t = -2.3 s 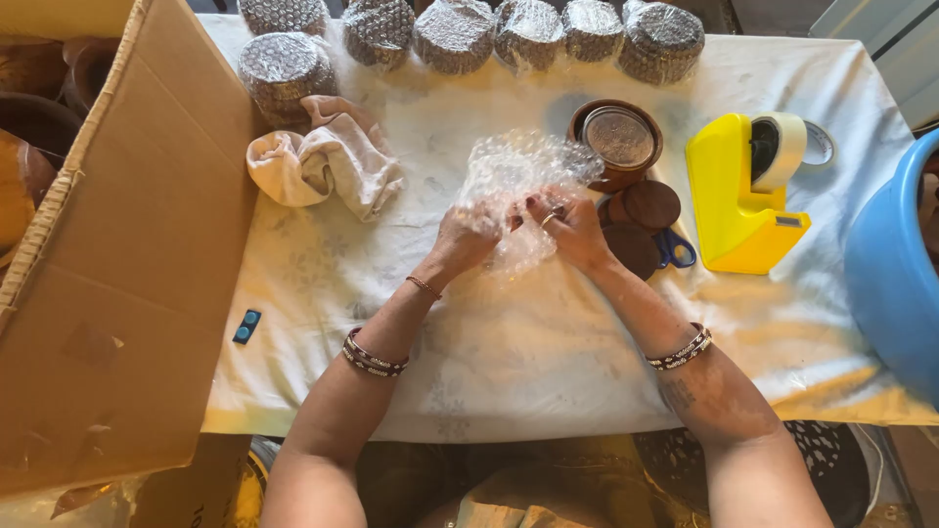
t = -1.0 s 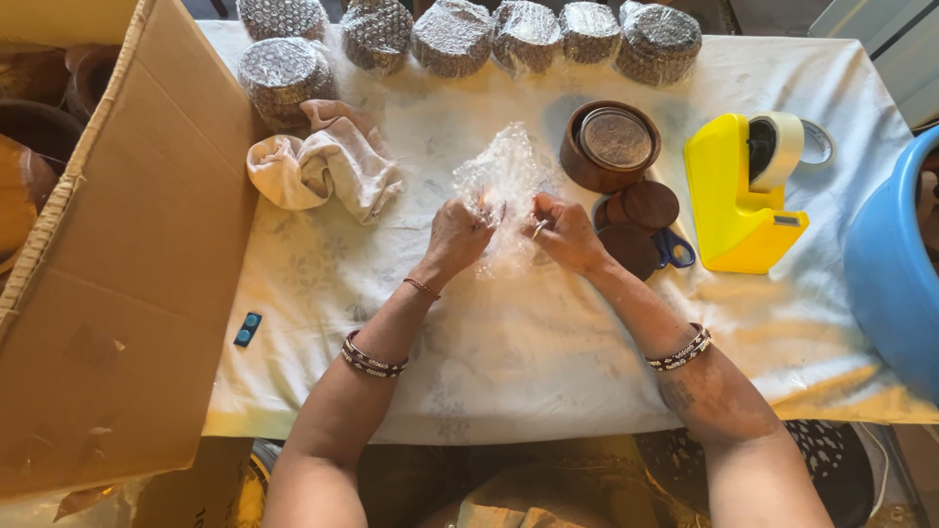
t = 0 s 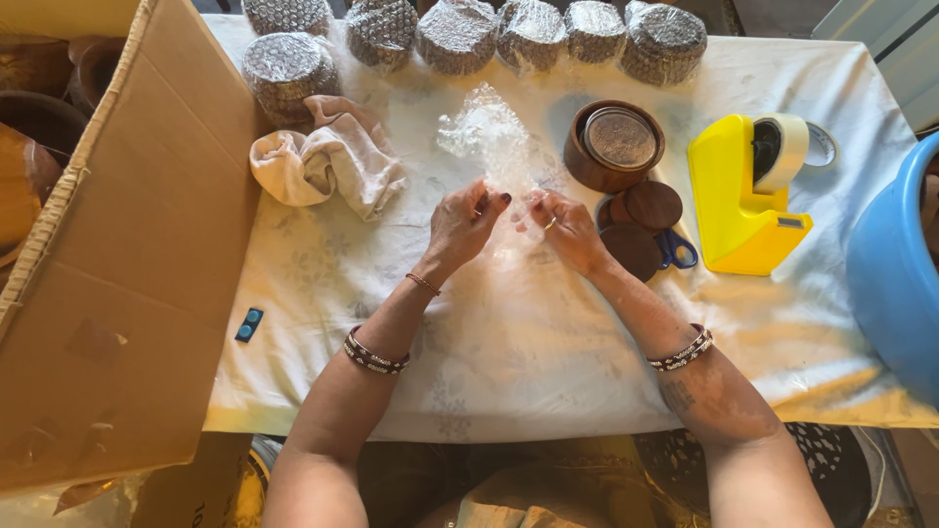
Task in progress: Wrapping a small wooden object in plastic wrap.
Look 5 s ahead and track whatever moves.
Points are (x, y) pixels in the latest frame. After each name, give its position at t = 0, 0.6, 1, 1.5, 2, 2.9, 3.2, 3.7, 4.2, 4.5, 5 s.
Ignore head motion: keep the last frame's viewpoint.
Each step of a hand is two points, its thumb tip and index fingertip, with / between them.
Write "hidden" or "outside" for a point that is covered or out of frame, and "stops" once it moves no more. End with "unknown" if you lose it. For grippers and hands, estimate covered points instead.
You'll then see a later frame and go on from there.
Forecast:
clear bubble wrap sheet: (499, 169) (512, 172) (509, 173) (520, 164) (516, 171) (524, 161) (522, 162) (519, 180) (520, 168) (517, 169) (504, 171)
left hand: (507, 198)/(489, 206) (522, 215)/(514, 216) (520, 224)/(509, 227) (513, 206)/(493, 210) (523, 218)/(489, 227) (511, 213)/(499, 207) (517, 215)/(495, 215) (519, 217)/(497, 224) (514, 209)/(502, 218) (516, 213)/(498, 217) (525, 217)/(489, 230)
right hand: (535, 200)/(528, 211) (531, 206)/(540, 209) (532, 209)/(542, 215) (516, 218)/(528, 219) (531, 222)/(533, 214) (521, 219)/(524, 217) (533, 222)/(530, 211) (529, 207)/(536, 214) (523, 212)/(527, 216) (525, 211)/(526, 220) (535, 220)/(534, 219)

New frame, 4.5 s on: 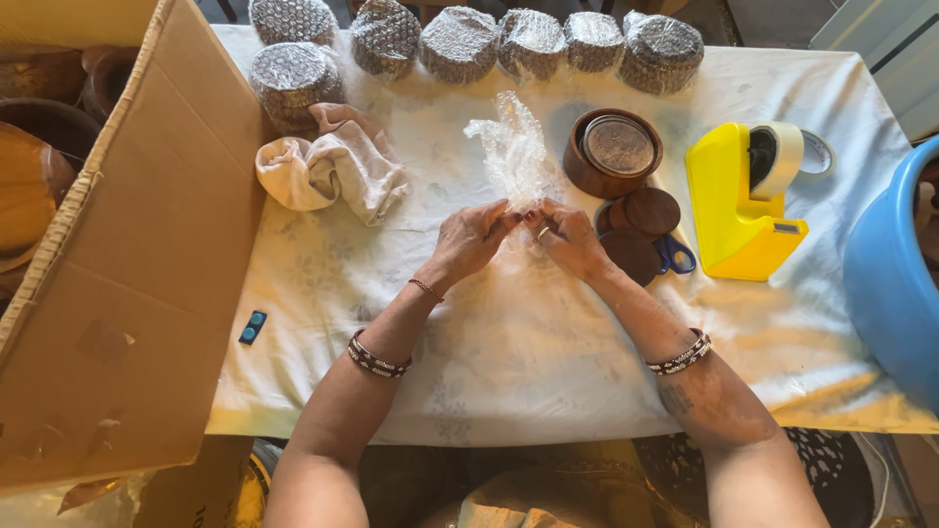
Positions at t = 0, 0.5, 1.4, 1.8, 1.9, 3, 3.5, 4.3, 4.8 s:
clear bubble wrap sheet: (518, 176) (505, 178) (500, 179) stops
right hand: (526, 217)/(526, 225) (536, 225)/(535, 224) (517, 223)/(542, 219) (522, 227)/(538, 222) (525, 226)/(535, 221) (515, 226)/(538, 228) (541, 231)/(532, 217) (520, 220)/(534, 206) (522, 218)/(546, 238)

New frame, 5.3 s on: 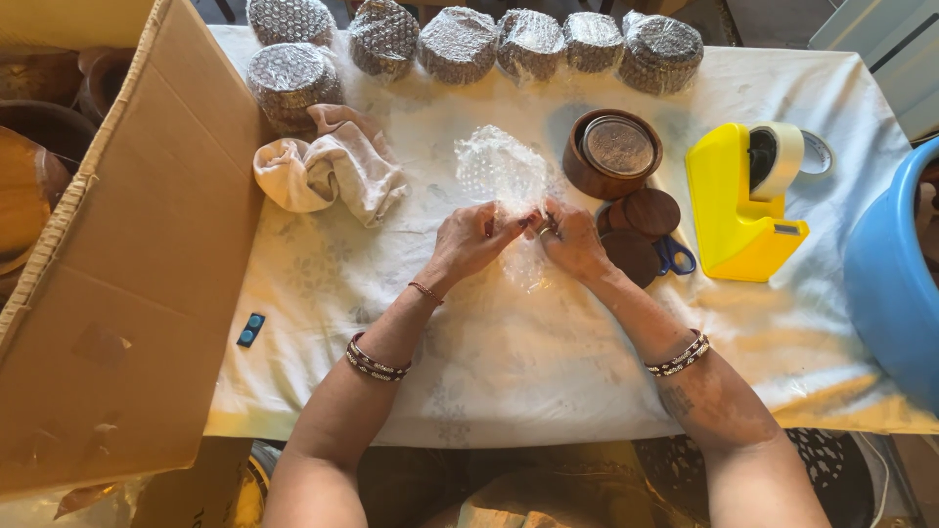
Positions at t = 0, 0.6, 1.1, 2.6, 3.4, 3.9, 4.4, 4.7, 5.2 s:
clear bubble wrap sheet: (509, 198) (506, 195) (510, 193) (504, 200) (508, 208) (511, 217) (517, 224) (516, 225) (512, 232)
left hand: (526, 221)/(499, 233) (516, 220)/(492, 226) (511, 215)/(499, 216) (515, 213)/(496, 225) (512, 213)/(496, 224) (508, 219)/(499, 224) (513, 220)/(500, 222) (506, 212)/(499, 208) (508, 218)/(504, 219)
right hand: (531, 218)/(540, 224) (529, 219)/(540, 219) (521, 222)/(542, 228) (529, 213)/(539, 220) (525, 217)/(540, 215) (540, 221)/(537, 213) (535, 217)/(537, 215) (534, 213)/(537, 199) (535, 224)/(535, 209)

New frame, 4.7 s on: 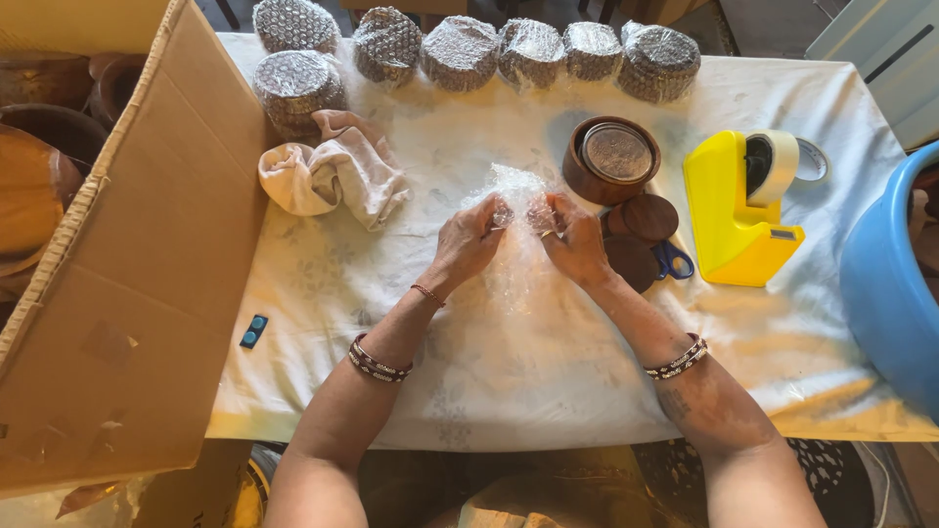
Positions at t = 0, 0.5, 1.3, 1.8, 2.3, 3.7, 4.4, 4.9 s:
left hand: (507, 215)/(501, 211) (510, 221)/(506, 221) (508, 214)/(495, 223) (518, 223)/(492, 232) (516, 234)/(502, 230) (519, 222)/(494, 229) (515, 231)/(503, 233) (514, 229)/(498, 225)
right hand: (535, 216)/(539, 203) (537, 227)/(536, 212) (536, 218)/(540, 218) (535, 224)/(541, 217) (540, 225)/(535, 215) (538, 224)/(536, 229) (532, 234)/(536, 221) (534, 228)/(531, 223)

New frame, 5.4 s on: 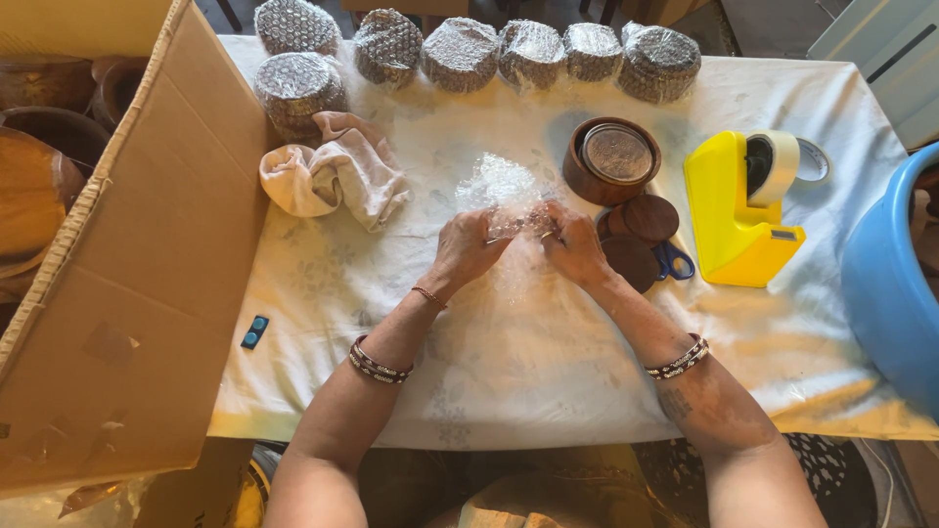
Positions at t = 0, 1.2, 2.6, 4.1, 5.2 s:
clear bubble wrap sheet: (508, 213) (509, 229) (526, 242) (516, 235) (516, 238)
left hand: (517, 230)/(504, 222) (506, 221)/(507, 220) (515, 217)/(506, 204) (508, 208)/(489, 222) (499, 201)/(500, 209)
right hand: (544, 229)/(534, 216) (530, 223)/(534, 208) (547, 210)/(543, 201) (551, 197)/(546, 214) (552, 200)/(547, 211)

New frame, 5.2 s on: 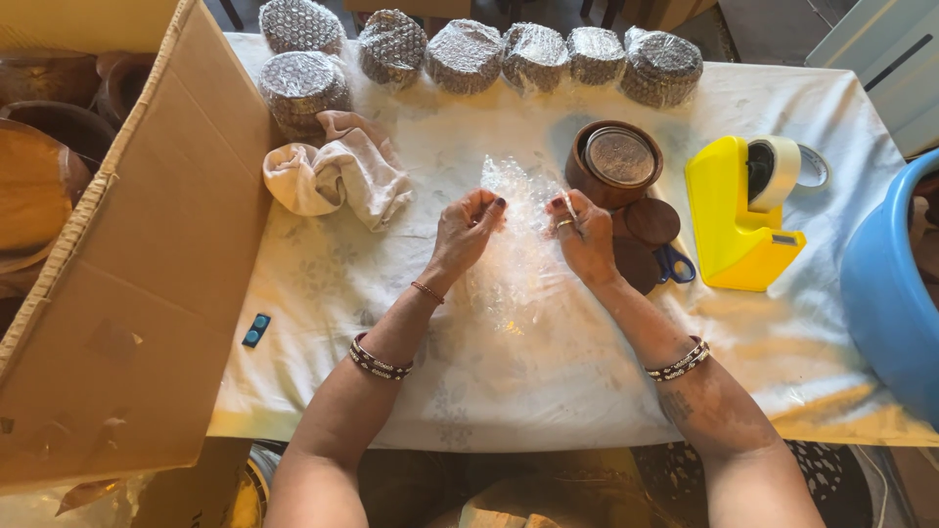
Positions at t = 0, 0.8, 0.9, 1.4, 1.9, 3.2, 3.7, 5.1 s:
left hand: (501, 202)/(502, 210) (500, 198)/(500, 200) (500, 200)/(501, 196) (502, 201)/(495, 214) (505, 202)/(502, 211) (518, 221)/(510, 217) stops
right hand: (554, 201)/(549, 212) (552, 199)/(550, 217) (548, 201)/(546, 215) (543, 207)/(541, 203) (540, 209)/(543, 234) (536, 211)/(538, 214) (554, 197)/(546, 199) (532, 216)/(536, 222)

